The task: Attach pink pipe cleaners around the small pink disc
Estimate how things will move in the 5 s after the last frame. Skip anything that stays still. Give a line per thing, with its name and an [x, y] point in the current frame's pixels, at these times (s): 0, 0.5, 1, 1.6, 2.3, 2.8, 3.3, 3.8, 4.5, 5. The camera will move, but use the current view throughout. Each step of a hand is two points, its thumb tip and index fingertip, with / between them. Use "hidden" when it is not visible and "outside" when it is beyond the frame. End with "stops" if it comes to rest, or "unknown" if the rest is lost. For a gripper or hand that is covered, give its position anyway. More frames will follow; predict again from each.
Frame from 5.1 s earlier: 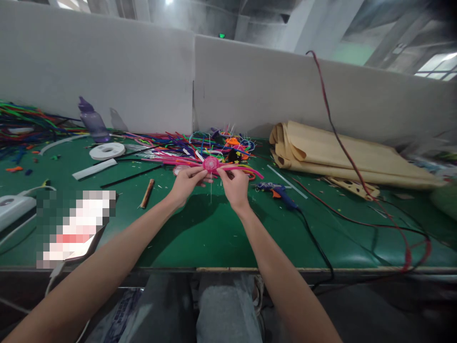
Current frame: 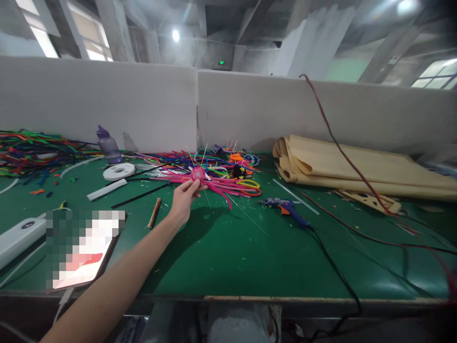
pink disc with pipe cleaners and thin spokes: [198, 174] [198, 174] [199, 175] [208, 181] [213, 185] [220, 179] [212, 183] stops
left hand: [201, 180]/[200, 183] [201, 180]/[201, 185] [202, 180]/[202, 184] [210, 187]/[211, 189] [213, 190]/[214, 196] [214, 193]/[211, 190] [213, 188]/[215, 191] [212, 189]/[213, 194] [213, 188]/[216, 190] [212, 188]/[213, 188]

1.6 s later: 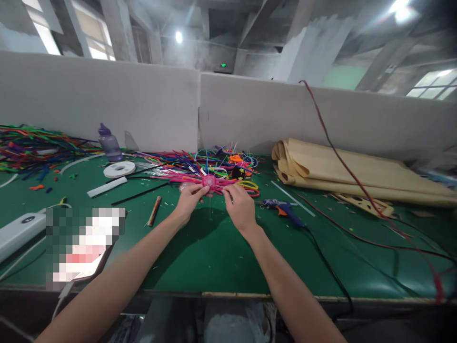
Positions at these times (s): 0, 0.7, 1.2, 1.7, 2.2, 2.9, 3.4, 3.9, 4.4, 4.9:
pink disc with pipe cleaners and thin spokes: [209, 181] [214, 186] [220, 180] [213, 183] [212, 185] [216, 185] [215, 185] [217, 187] stops
right hand: [225, 191]/[221, 192] [222, 190]/[220, 200] [225, 188]/[222, 193] [217, 193]/[213, 193] [217, 193]/[217, 195] [220, 191]/[218, 193] [220, 191]/[221, 195] [219, 193]/[222, 199] stops

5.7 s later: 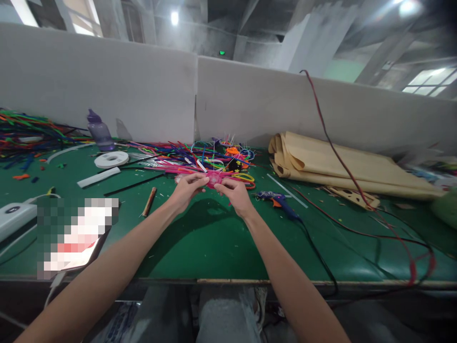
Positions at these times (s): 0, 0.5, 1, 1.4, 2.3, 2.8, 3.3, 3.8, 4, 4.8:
pink disc with pipe cleaners and thin spokes: [213, 179] [212, 177] [196, 167] [193, 167] [208, 175] [210, 176] [210, 177] [212, 179] [212, 179] [216, 175]
left hand: [210, 179]/[208, 180] [210, 179]/[210, 181] [198, 170]/[198, 175] [195, 168]/[194, 173] [212, 182]/[208, 184] [213, 186]/[211, 185] [213, 183]/[212, 185] [214, 185]/[213, 185] [214, 186]/[214, 186] [212, 181]/[213, 177]
right hand: [214, 184]/[220, 193] [215, 184]/[215, 188] [225, 178]/[221, 180] [226, 180]/[224, 184] [222, 179]/[221, 180] [222, 180]/[221, 177] [220, 181]/[217, 183] [221, 179]/[219, 177] [221, 179]/[218, 176] [223, 178]/[223, 177]

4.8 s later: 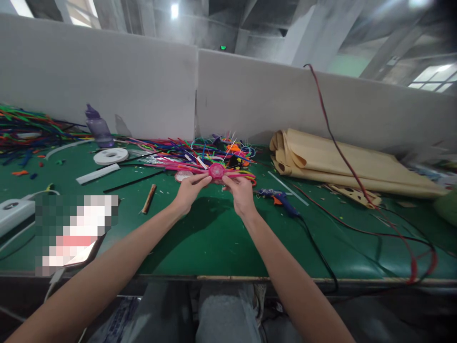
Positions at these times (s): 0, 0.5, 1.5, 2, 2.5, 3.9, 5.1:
pink disc with pipe cleaners and thin spokes: [216, 171] [212, 172] [212, 171] [209, 171] [212, 175] [215, 182] [217, 174]
left hand: [213, 178]/[213, 174] [210, 176]/[208, 178] [212, 179]/[208, 178] [209, 176]/[208, 179] [211, 179]/[209, 182] [213, 186]/[210, 188] [206, 173]/[205, 175]
right hand: [223, 175]/[223, 174] [219, 177]/[217, 174] [217, 177]/[217, 174] [220, 176]/[218, 178] [222, 176]/[220, 182] [224, 184]/[223, 193] [225, 178]/[224, 185]

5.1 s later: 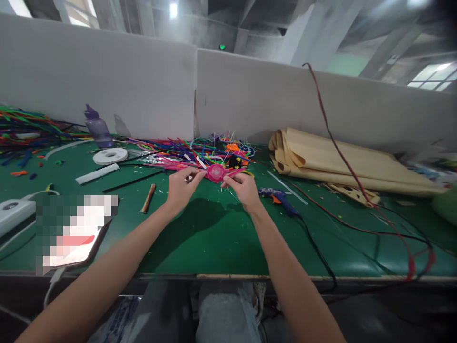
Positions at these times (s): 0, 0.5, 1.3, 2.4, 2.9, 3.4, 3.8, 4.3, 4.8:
left hand: [205, 172]/[204, 174] [213, 181]/[214, 183] [208, 175]/[205, 177] [211, 179]/[209, 180] [212, 179]/[208, 183] [210, 178]/[205, 184] [211, 180]/[208, 182] [210, 181]/[209, 181] [210, 177]/[211, 183]
right hand: [224, 177]/[223, 184] [218, 178]/[218, 184] [217, 179]/[215, 180] [215, 180]/[210, 180] [217, 178]/[214, 187] [215, 180]/[214, 189] [215, 181]/[214, 189] [218, 179]/[216, 184] [218, 179]/[217, 183]

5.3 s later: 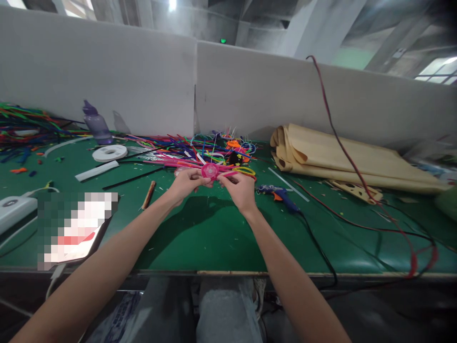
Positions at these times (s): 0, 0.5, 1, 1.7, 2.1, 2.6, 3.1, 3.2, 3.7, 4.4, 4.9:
pink disc with pipe cleaners and thin spokes: [210, 171] [211, 173] [216, 167] [210, 170] [212, 172] [214, 174] [213, 172] [212, 173] [212, 171] [204, 165] [210, 171]
left hand: [213, 180]/[212, 178] [213, 180]/[211, 180] [209, 173]/[208, 171] [211, 172]/[212, 176] [211, 174]/[211, 178] [212, 177]/[210, 184] [210, 176]/[207, 184] [210, 177]/[207, 183] [209, 175]/[206, 181] [204, 168]/[203, 174] [212, 177]/[208, 180]
right hand: [219, 175]/[217, 178] [221, 174]/[219, 174] [224, 171]/[223, 177] [217, 176]/[217, 177] [220, 175]/[219, 181] [224, 174]/[223, 176] [239, 165]/[237, 163] [242, 163]/[240, 161] [229, 169]/[226, 170] [217, 171]/[215, 177] [224, 173]/[222, 176]

